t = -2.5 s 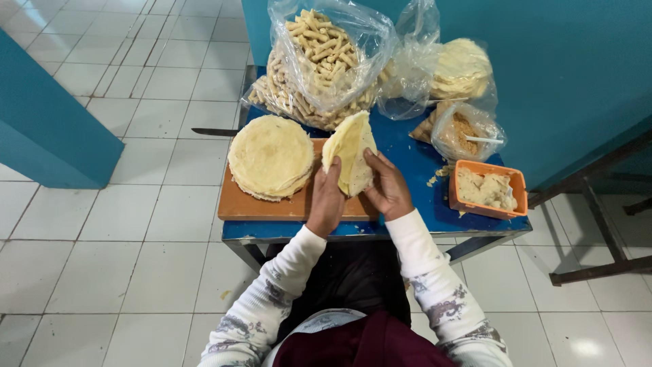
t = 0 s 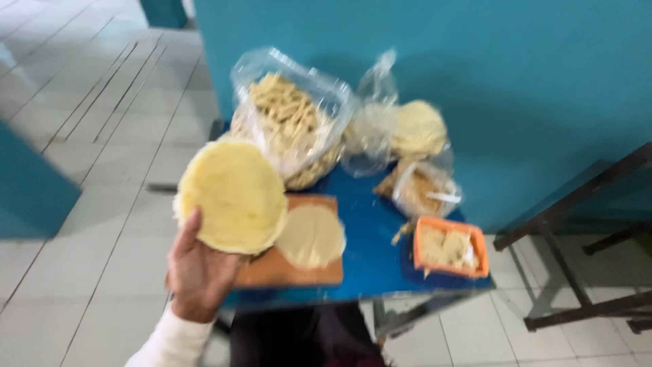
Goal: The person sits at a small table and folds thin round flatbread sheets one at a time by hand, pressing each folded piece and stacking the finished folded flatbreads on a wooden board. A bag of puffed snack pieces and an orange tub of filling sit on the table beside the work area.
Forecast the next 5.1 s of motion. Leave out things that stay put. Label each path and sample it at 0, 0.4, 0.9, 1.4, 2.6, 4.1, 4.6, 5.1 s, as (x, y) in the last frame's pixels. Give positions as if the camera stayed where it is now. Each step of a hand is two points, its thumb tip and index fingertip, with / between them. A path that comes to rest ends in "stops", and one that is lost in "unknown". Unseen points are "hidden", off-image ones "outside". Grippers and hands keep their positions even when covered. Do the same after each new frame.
small stack of thin round flatbreads: (232, 197) (257, 249) (238, 169) (286, 254) (302, 257) (296, 246) (319, 229) (319, 229)
thin round flatbread sheet: hidden hidden hidden hidden (317, 268) (284, 253) stops
left hand: (195, 213)/(215, 186) (217, 265)/(237, 234) (197, 177)/(225, 157) (243, 269)/(278, 239) (291, 262)/(311, 248) (267, 261)/(299, 240) (301, 245)/(323, 224) (313, 256)/(327, 236)
right hand: (371, 365)/outside (371, 364)/outside (356, 330)/(360, 333) outside (338, 248)/(327, 237) (314, 274)/(318, 248) (333, 246)/(330, 246) (325, 252)/(327, 250)

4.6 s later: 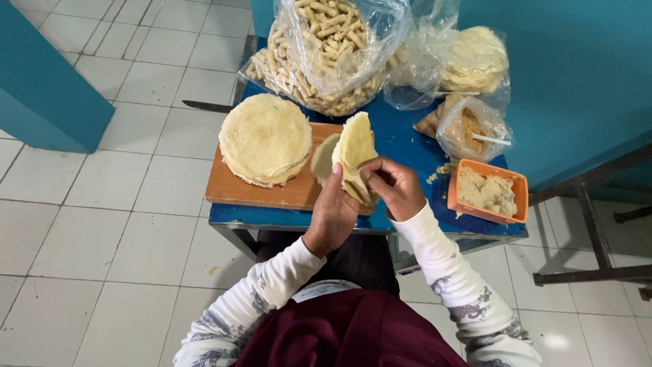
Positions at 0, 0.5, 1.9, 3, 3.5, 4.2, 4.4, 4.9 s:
small stack of thin round flatbreads: (354, 155) (353, 155) (348, 165) (288, 172) (225, 183) (296, 187) (334, 173) (347, 178)
thin round flatbread sheet: hidden hidden (366, 183) (371, 175) (392, 116) (329, 167) stops
left hand: (335, 168)/(358, 151) (344, 181)/(359, 164) (327, 164)/(347, 153) (251, 158)/(262, 137) (184, 189)/(197, 162) (246, 187)/(280, 164) (292, 174)/(325, 154) (326, 194)/(332, 163)
right hand: (365, 174)/(361, 175) (359, 177)/(359, 176) (377, 144)/(381, 150) (416, 160)/(402, 155) (402, 119)/(398, 110) (356, 189)/(350, 165) (322, 215)/(336, 190) (355, 195)/(349, 195)

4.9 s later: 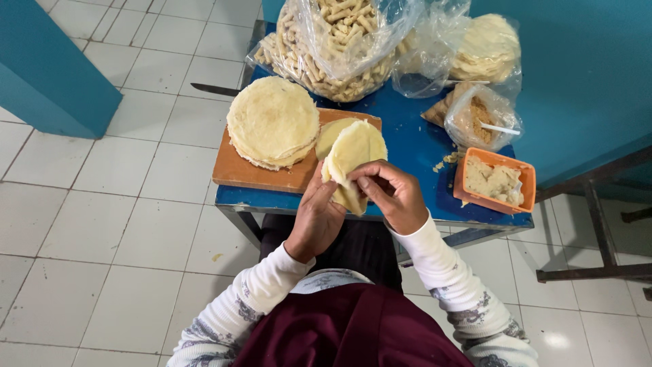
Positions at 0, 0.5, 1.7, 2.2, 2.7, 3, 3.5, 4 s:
small stack of thin round flatbreads: (354, 163) (357, 163) (353, 163) (342, 164) (332, 168) (306, 170) (246, 175) (288, 192)
thin round flatbread sheet: hidden hidden (371, 164) (363, 172) (369, 164) (374, 176) (365, 117) (348, 144)
left hand: (332, 178)/(338, 148) (328, 175)/(347, 153) (332, 171)/(350, 154) (325, 174)/(344, 160) (306, 167)/(328, 150) (266, 163)/(292, 146) (202, 182)/(222, 156) (242, 190)/(278, 172)
right hand: (361, 181)/(355, 180) (352, 180)/(354, 181) (402, 161)/(379, 157) (384, 169)/(372, 152) (388, 168)/(378, 154) (405, 176)/(394, 167) (361, 150)/(352, 142) (347, 175)/(339, 160)

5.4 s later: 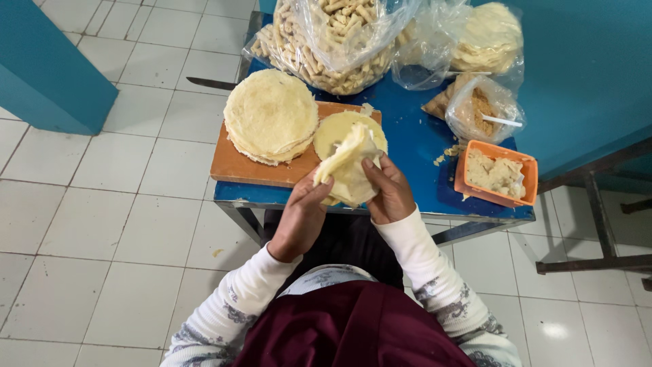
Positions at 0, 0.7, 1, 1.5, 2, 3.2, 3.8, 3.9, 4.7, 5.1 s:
small stack of thin round flatbreads: (343, 163) (300, 170) (265, 183) (279, 194) (317, 181) (324, 182) (315, 189) (313, 190) (267, 196) (282, 200)
thin round flatbread sheet: (359, 173) (380, 169) (416, 121) (350, 144) (349, 141) (349, 141) (349, 141) (349, 141) (349, 141) hidden
thin round flatbread sheet: hidden hidden hidden hidden hidden (340, 191) (360, 183) (358, 189) (386, 91) (351, 143)
left hand: (330, 179)/(346, 157) (266, 176)/(283, 156) (240, 193)/(252, 178) (255, 203)/(265, 191) (312, 195)/(326, 178) (321, 194)/(328, 173) (292, 189)/(312, 174) (290, 188)/(309, 172) (231, 203)/(251, 185) (247, 203)/(267, 186)
right hand: (369, 162)/(359, 147) (419, 165)/(406, 155) (441, 113)/(435, 103) (355, 178)/(341, 159) (325, 199)/(327, 195) (350, 189)/(346, 169) (380, 176)/(368, 160) (379, 178)/(363, 165) (390, 122)/(381, 111) (350, 173)/(337, 156)

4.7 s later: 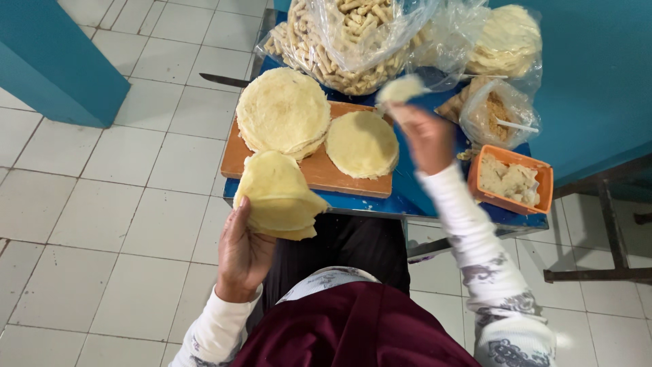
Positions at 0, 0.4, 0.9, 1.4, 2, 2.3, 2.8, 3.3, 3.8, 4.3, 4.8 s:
small stack of thin round flatbreads: (277, 195) (292, 199) (319, 188) (329, 201) (322, 212) (306, 208) (308, 207) (335, 194) (349, 210) (348, 212) (349, 218)
thin round flatbread sheet: (400, 92) (362, 144) (362, 143) (362, 143) (362, 143) (362, 143) hidden hidden hidden hidden hidden
thin round flatbread sheet: hidden hidden hidden (345, 191) (384, 204) (441, 136) (366, 143) stops
left hand: (241, 200)/(262, 183) (257, 201)/(277, 185) (294, 188)/(319, 172) (330, 211)/(336, 187) (308, 194)/(326, 191) (289, 197)/(309, 190) (280, 201)/(304, 192) (305, 194)/(344, 184) (336, 210)/(346, 191) (345, 220)/(339, 213) (345, 224)/(342, 221)
right hand: (404, 123)/(394, 112) (360, 174)/(348, 157) (317, 220)/(323, 203) (358, 195)/(355, 194) (408, 187)/(395, 181) (461, 123)/(453, 116) (363, 175)/(351, 159) (334, 214)/(339, 202) (362, 212)/(356, 213) (360, 216)/(353, 216) (358, 217)/(354, 222)

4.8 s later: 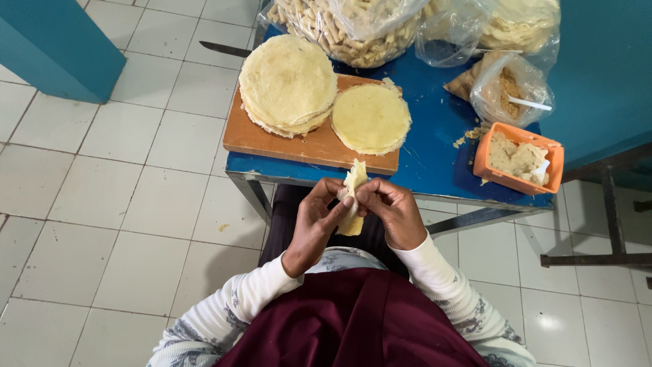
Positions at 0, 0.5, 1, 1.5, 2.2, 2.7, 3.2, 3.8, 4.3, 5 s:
small stack of thin round flatbreads: (352, 195) (353, 195) (357, 195) (358, 194) (361, 202) (364, 204) (352, 175) (336, 151) (324, 115) (294, 174)
thin round flatbread sheet: hidden hidden hidden hidden hidden hidden (362, 191) (371, 167) (374, 171) (367, 109)
left hand: (349, 200)/(346, 197) (346, 197)/(349, 197) (352, 196)/(353, 198) (358, 200)/(353, 203) (361, 195)/(359, 197) (351, 195)/(356, 196) (358, 174)/(352, 174) (323, 142)/(335, 121) (281, 106)/(303, 90) (266, 169)/(277, 148)
right hand: (362, 193)/(358, 199) (364, 194)/(360, 197) (364, 196)/(365, 198) (366, 199)/(365, 201) (383, 197)/(380, 187) (380, 186)/(381, 185) (394, 170)/(377, 164) (391, 165)/(384, 150) (405, 187)/(393, 175) (375, 127)/(367, 111)

